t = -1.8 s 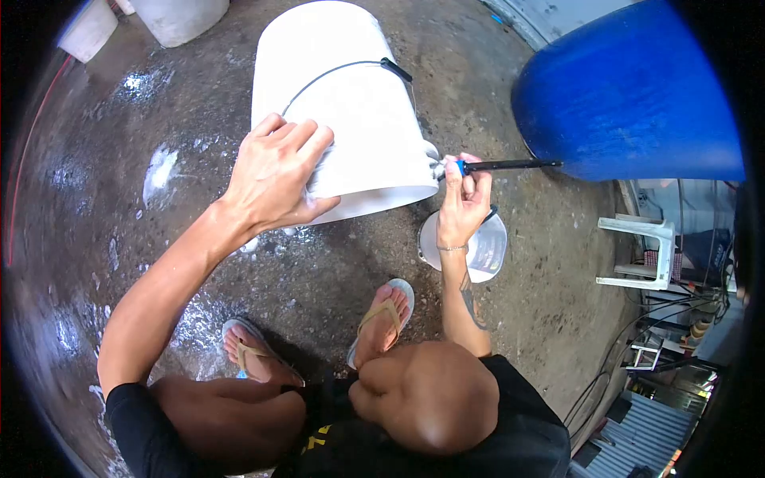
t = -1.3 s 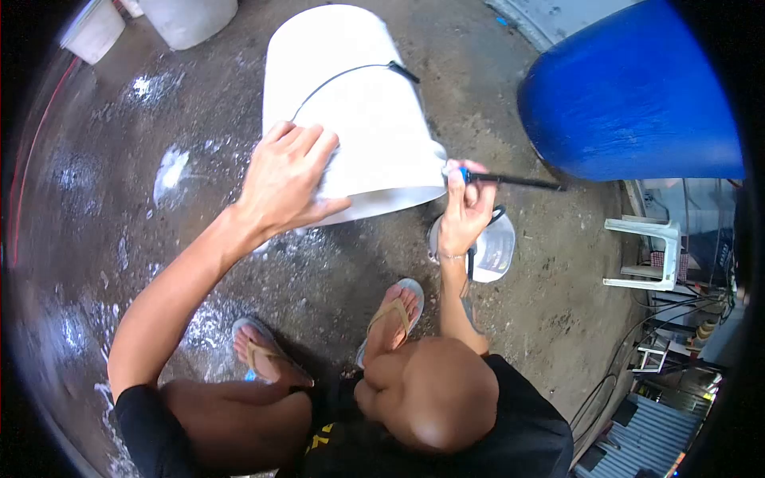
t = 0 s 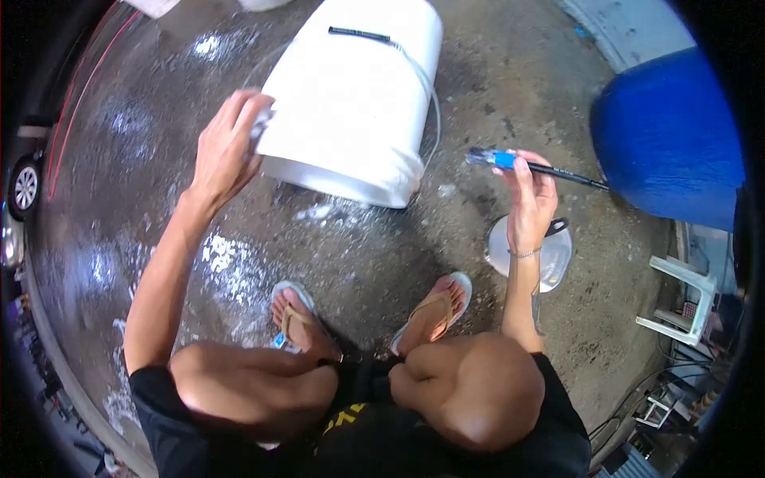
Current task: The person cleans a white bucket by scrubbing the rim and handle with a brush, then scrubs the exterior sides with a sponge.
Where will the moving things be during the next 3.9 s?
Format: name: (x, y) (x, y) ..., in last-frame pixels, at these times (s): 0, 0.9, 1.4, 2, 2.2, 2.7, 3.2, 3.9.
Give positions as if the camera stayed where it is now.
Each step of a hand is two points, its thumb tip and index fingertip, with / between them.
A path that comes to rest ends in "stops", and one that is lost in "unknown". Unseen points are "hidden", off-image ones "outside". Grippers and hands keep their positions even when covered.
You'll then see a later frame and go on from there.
large white bucket with wire handle: (353, 98) (354, 94) (334, 82) (313, 74) (314, 73) (347, 133) (368, 136) (364, 138)
black brush with blue collar: (535, 167) (455, 207) (558, 268) (533, 261) (530, 263) (571, 269) (486, 108) (374, 48)
left hand: (255, 138)/(270, 98) (285, 150)/(318, 105) (262, 113)/(280, 99) (216, 52)/(187, 76) (221, 57)/(209, 69) (234, 87)/(223, 57) (305, 30)/(274, 25) (287, 31)/(273, 25)
right hand: (521, 159)/(522, 150) (427, 202)/(432, 191) (559, 257)/(558, 262) (526, 258)/(529, 261) (525, 261)/(527, 261) (561, 266)/(555, 269) (480, 104)/(457, 97) (355, 46)/(353, 46)

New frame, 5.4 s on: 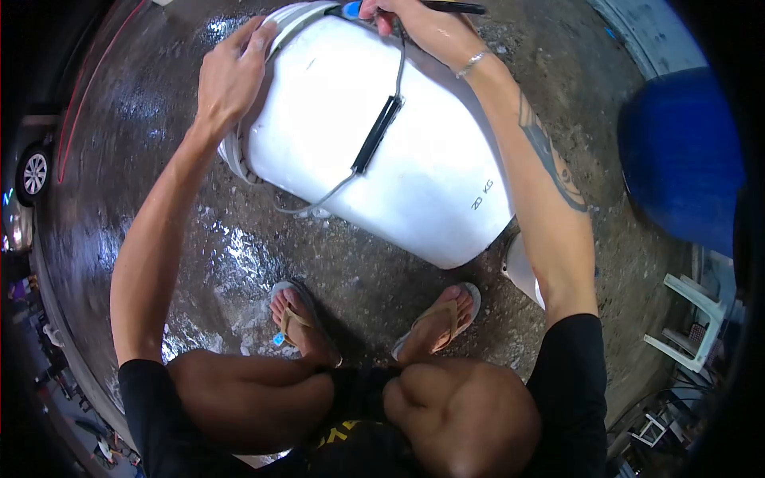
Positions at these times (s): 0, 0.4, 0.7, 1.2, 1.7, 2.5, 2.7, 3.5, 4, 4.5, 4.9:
black brush with blue collar: (400, 7) (389, 12) (381, 18) (361, 19) (345, 63) (300, 93) (314, 91) (348, 31) (353, 22) (313, 108) (317, 91)
left hand: (269, 25)/(259, 16) (263, 32)/(253, 21) (262, 33)/(253, 22) (233, 28)/(252, 27) (238, 18)/(258, 24) (239, 0)/(265, 17) outside/(272, 13) (220, 23)/(251, 18) (224, 19)/(255, 17) (259, 13)/(272, 16) (286, 3)/outside
right hand: outside/(354, 14) outside/(365, 9) (374, 1)/(359, 20) (351, 7)/(336, 25) (328, 66)/(320, 78) (288, 78)/(292, 62) (308, 78)/(311, 64) (341, 23)/(321, 41) (348, 10)/(328, 29) (295, 100)/(287, 91) (296, 100)/(306, 85)

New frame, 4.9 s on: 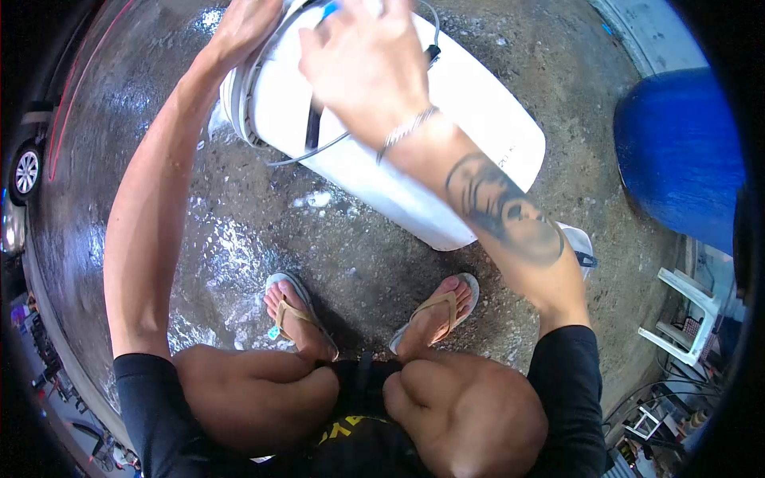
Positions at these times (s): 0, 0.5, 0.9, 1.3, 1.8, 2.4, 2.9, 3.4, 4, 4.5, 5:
black brush with blue collar: (320, 72) (321, 63) (343, 9) (345, 7) (338, 8) (282, 123) (393, 31) (302, 119) (329, 27) (318, 21) (311, 125)
right hand: (299, 80)/(309, 65) (317, 48)/(319, 33) outside outside outside (268, 91)/(282, 73) (373, 15)/(383, 25) (277, 92)/(295, 75) outside/(324, 21) outside/(307, 21) (277, 118)/(290, 107)

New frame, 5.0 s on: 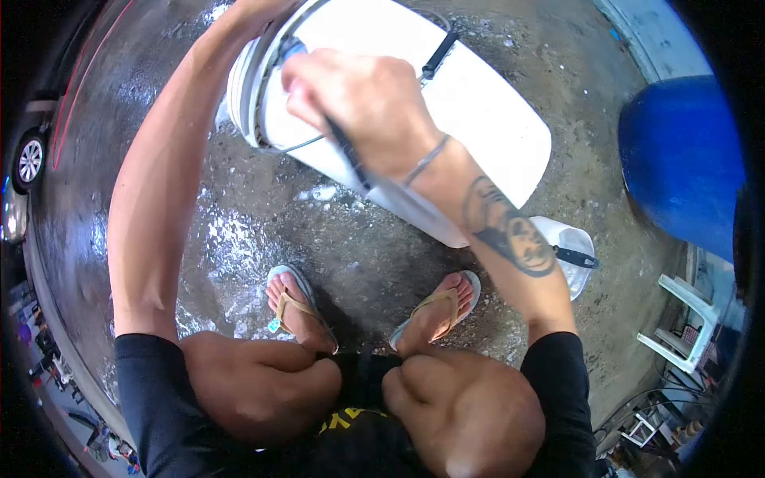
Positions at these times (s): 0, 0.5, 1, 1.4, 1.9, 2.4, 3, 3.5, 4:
large white bucket with wire handle: (392, 112) (394, 105) (390, 110) (388, 114) (388, 114) (405, 93) (418, 78) (427, 85) (420, 85)
black brush with blue collar: (323, 114) (296, 127) (405, 13) (320, 29) (318, 31) (400, 5) (525, 49) (376, 25) (466, 1)
left hand: outside outside outside outside outside outside outside/(277, 13) outside/(286, 14) (273, 3)/(280, 22)
right hand: (289, 105)/(302, 95) (283, 117)/(288, 104) outside/(336, 22) (300, 14)/(291, 53) (284, 28)/(284, 59) outside/(346, 19) (500, 17)/(473, 18) (337, 20)/(346, 19) outside

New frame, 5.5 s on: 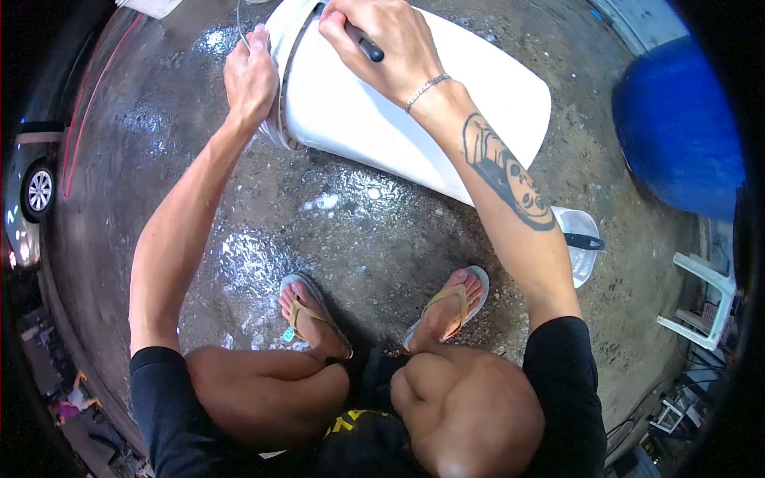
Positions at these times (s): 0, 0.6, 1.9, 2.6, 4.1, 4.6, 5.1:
black brush with blue collar: (349, 29) (313, 86) (346, 9) (362, 44) (352, 60) (360, 45) (365, 83)
left hand: (257, 28)/(266, 39) (265, 10)/(274, 28) (257, 25)/(267, 37) (268, 15)/(269, 29) (271, 7)/(269, 23) (275, 4)/(272, 23) outside/(280, 27)
right hand: (326, 17)/(331, 24) (290, 76)/(307, 63) outside/(333, 9) (317, 42)/(314, 53) (314, 57)/(308, 71) (323, 29)/(308, 52) (326, 70)/(312, 88)

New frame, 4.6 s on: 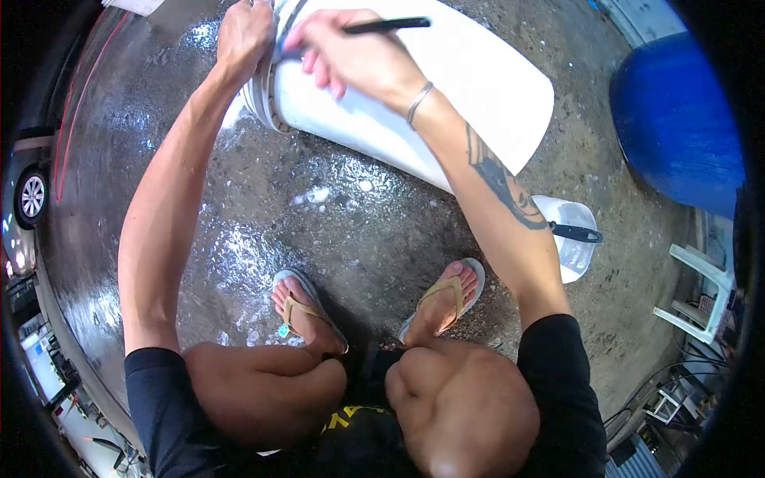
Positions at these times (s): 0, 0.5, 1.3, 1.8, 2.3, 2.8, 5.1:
black brush with blue collar: (347, 32) (353, 73) (350, 87) (393, 98) (370, 45) (391, 33) hidden
left hand: outside/(256, 14) outside/(265, 17) outside/(265, 13) outside/(283, 4) (264, 17)/(281, 20) (270, 3)/(285, 16) unknown
right hand: (307, 17)/(291, 42) (310, 60)/(296, 80) (312, 68)/(292, 93) (362, 81)/(349, 81) (333, 23)/(318, 41) (351, 11)/(335, 37) unknown

